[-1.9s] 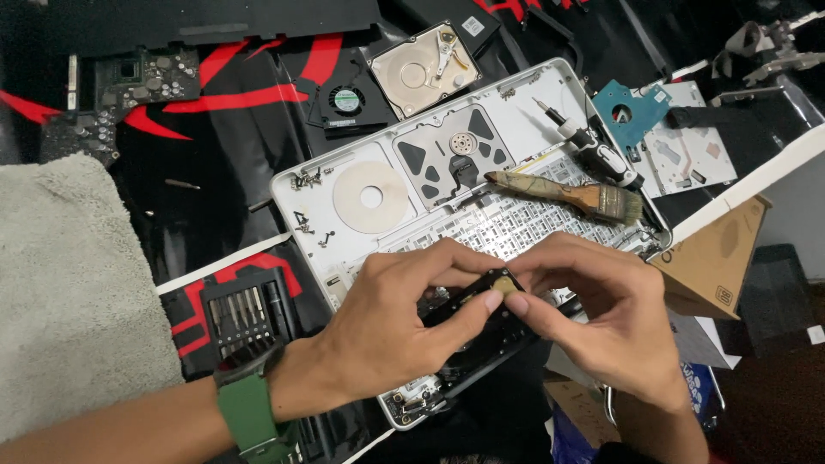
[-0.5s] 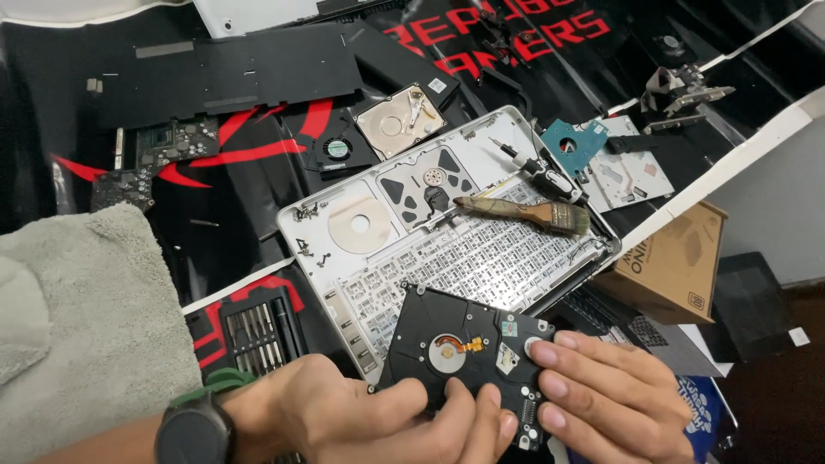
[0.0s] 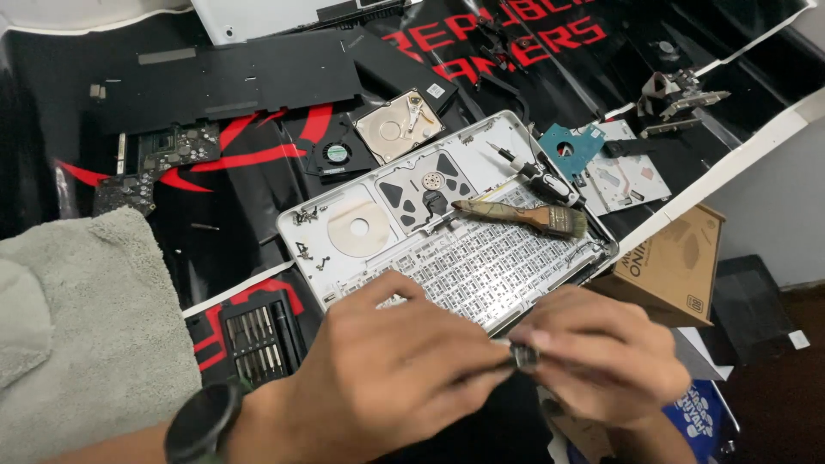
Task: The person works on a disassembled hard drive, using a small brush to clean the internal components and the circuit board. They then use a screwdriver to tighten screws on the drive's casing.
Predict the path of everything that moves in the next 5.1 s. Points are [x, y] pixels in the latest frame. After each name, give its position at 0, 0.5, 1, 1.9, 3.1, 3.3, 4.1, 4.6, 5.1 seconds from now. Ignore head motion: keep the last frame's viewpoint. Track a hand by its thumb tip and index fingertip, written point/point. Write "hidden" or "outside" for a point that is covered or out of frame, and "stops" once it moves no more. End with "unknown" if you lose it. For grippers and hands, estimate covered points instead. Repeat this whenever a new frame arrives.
black hard drive casing: [505, 358] [470, 350] [490, 361] [483, 367] [470, 348] [452, 311] [483, 316] [483, 325] [485, 335]
small gold connector piece: hidden [505, 311] [510, 300] [504, 305] [477, 303] [455, 267] hidden hidden [496, 292]
left hand: [500, 372]/[494, 356] [484, 329]/[484, 307] [483, 339]/[499, 305] [479, 320]/[487, 314] [468, 303]/[456, 310] [453, 267]/[443, 281] [496, 392]/[496, 374] [503, 406]/[494, 392] [487, 317]/[482, 293]
right hand: [516, 351]/[531, 332] [509, 323]/[511, 292] [521, 311]/[505, 295] [515, 315]/[500, 301] [481, 309]/[492, 309] [459, 274]/[470, 278] [537, 379]/[533, 339] [551, 394]/[540, 362] [502, 294]/[511, 284]

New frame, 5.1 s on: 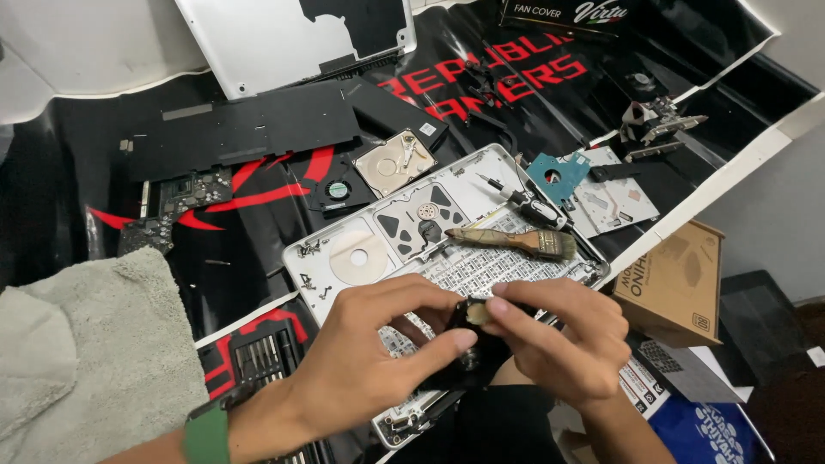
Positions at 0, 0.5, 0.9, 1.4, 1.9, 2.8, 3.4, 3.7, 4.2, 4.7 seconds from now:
black hard drive casing: [469, 353] [465, 343] [466, 335] [463, 335] [460, 330] [453, 325] [454, 326] [456, 328] [455, 327] [458, 334]
small gold connector piece: [478, 313] [507, 278] [504, 273] [506, 370] [493, 396] [487, 388] [488, 384] [490, 392] [492, 396] [495, 400]
left hand: [469, 336]/[465, 315] [458, 314]/[459, 301] [451, 303]/[453, 292] [462, 413]/[467, 401] [462, 403]/[469, 390] [456, 403]/[464, 389] [449, 419]/[469, 394] [468, 408]/[472, 396] [460, 411]/[470, 396] [451, 417]/[472, 395]
right hand: [484, 315]/[490, 305] [521, 281]/[509, 275] [516, 277]/[510, 267] [515, 369]/[512, 354] [506, 401]/[499, 390] [494, 401]/[487, 387] [497, 411]/[492, 390] [502, 407]/[493, 393] [489, 420]/[498, 392] [489, 414]/[493, 391]

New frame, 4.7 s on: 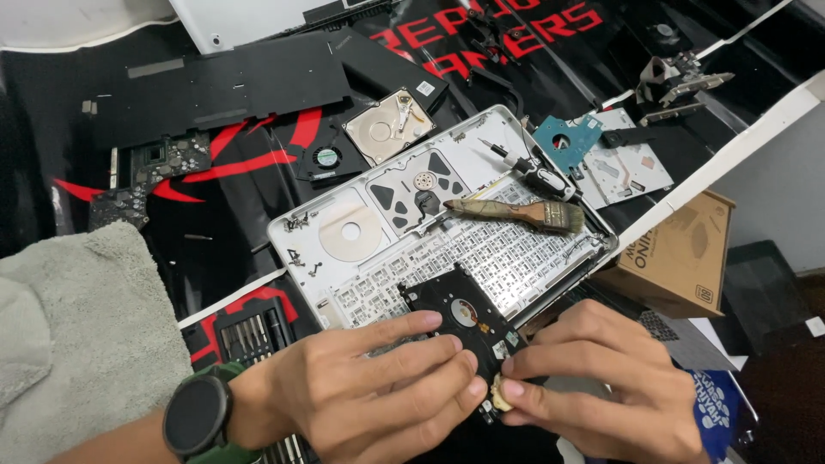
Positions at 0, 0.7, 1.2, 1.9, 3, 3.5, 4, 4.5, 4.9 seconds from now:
black hard drive casing: [462, 325] [474, 343] [438, 311] [444, 312] [432, 309] [432, 294] stops
small gold connector piece: [500, 393] [492, 313] [492, 284] [511, 256] [461, 291] [466, 273] [441, 277] [431, 279] [429, 277]
left hand: [454, 419]/[476, 391] [469, 338]/[470, 312] [435, 286]/[447, 268] [436, 284]/[447, 275] [423, 273]/[411, 271] [418, 264]/[432, 249] [420, 281]/[435, 252] [420, 284]/[433, 250] [421, 284]/[434, 245]
right hand: [494, 407]/[498, 385] [504, 321]/[495, 306] [497, 285]/[492, 266] [501, 250]/[509, 254] [469, 282]/[465, 279] [473, 272]/[472, 257] [452, 274]/[452, 263] [442, 276]/[448, 272] [438, 271]/[444, 274]

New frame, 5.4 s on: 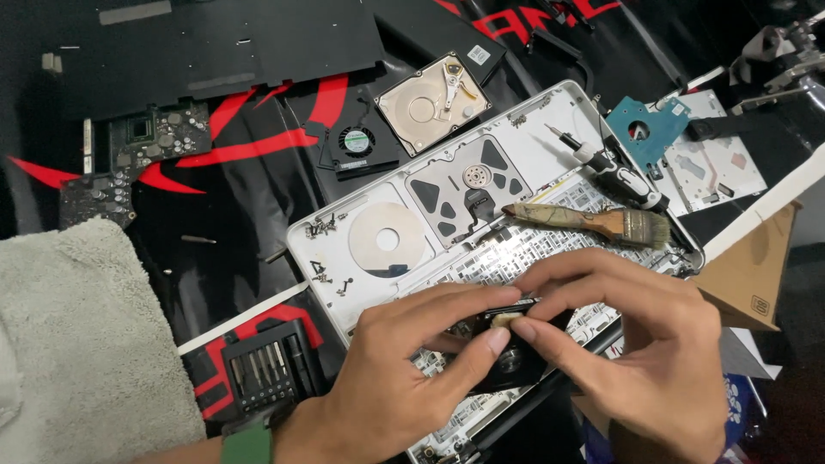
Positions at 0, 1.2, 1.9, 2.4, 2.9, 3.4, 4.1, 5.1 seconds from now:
black hard drive casing: [509, 353] [512, 353] [509, 354] [504, 350] [507, 366] [515, 378] [503, 353] [511, 333]
small gold connector piece: [507, 320] [506, 320] [504, 323] [497, 307] [507, 326] [510, 340] [493, 316] [495, 311]
left hand: [499, 335]/[520, 289] [492, 327]/[512, 289] [496, 330]/[501, 308] [489, 316]/[498, 291] [493, 336]/[504, 299] [499, 338]/[512, 320] [486, 313]/[496, 311] [489, 308]/[493, 299]
right hand: [516, 323]/[527, 321] [516, 333]/[516, 296] [513, 324]/[519, 306] [507, 314]/[514, 309] [514, 334]/[518, 325] [559, 346]/[542, 294] [593, 101]/[584, 94] [577, 81]/[585, 88]

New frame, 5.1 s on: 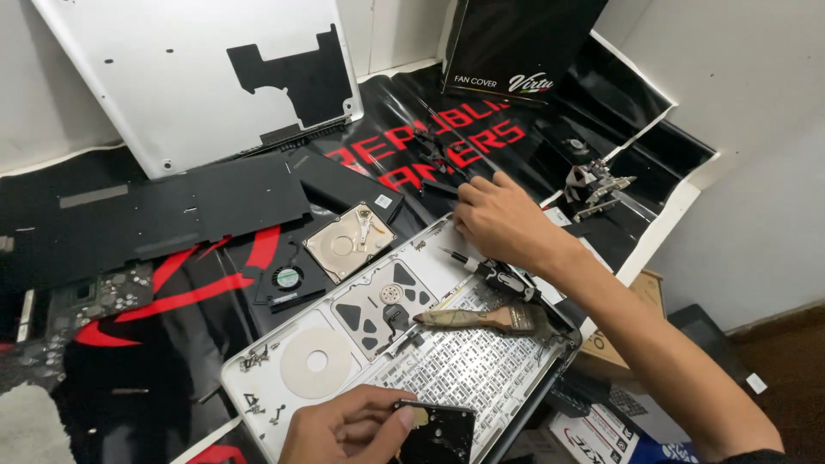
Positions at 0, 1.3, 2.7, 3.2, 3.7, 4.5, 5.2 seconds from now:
black hard drive casing: [436, 436] outside outside outside outside outside outside
black and white screwdriver: [505, 280] [505, 280] [505, 280] [505, 280] [498, 270] [631, 440] [538, 410]
left hand: [413, 415]/[418, 406] [410, 420]/[415, 426] [407, 424]/[417, 428] [407, 423]/[416, 417] [405, 420]/[412, 415] [403, 421]/[406, 411] [401, 419]/[402, 418]
right hand: [458, 218]/[466, 221] [431, 430]/[428, 405] [425, 416]/[416, 397] [493, 270]/[482, 259] [484, 282]/[480, 258] [610, 459]/[679, 412] [517, 433]/[560, 409]

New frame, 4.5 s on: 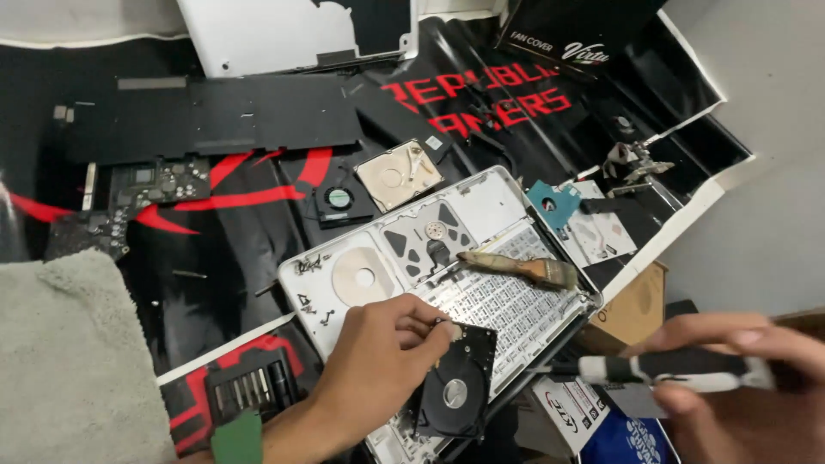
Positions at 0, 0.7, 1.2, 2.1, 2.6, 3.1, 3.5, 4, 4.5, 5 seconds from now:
black and white screwdriver: [670, 370] [581, 338] [570, 333] [558, 365] [536, 356] [539, 358] [540, 352] [522, 357] [516, 358] [525, 357]
left hand: [455, 333]/[453, 327] [453, 331]/[450, 332] [453, 328]/[450, 335] [454, 328]/[449, 334] [451, 328]/[448, 334] [451, 324]/[446, 334] [452, 328]/[441, 341] [450, 326]/[443, 331] stops
right hand: [662, 376]/[740, 339] [571, 349]/[621, 330] [562, 347]/[609, 328] [537, 389]/[593, 374] [511, 385]/[557, 368] [534, 395]/[547, 380] [532, 381]/[518, 329] [510, 396]/[528, 357] [551, 384]/[533, 367] [529, 395]/[525, 344]

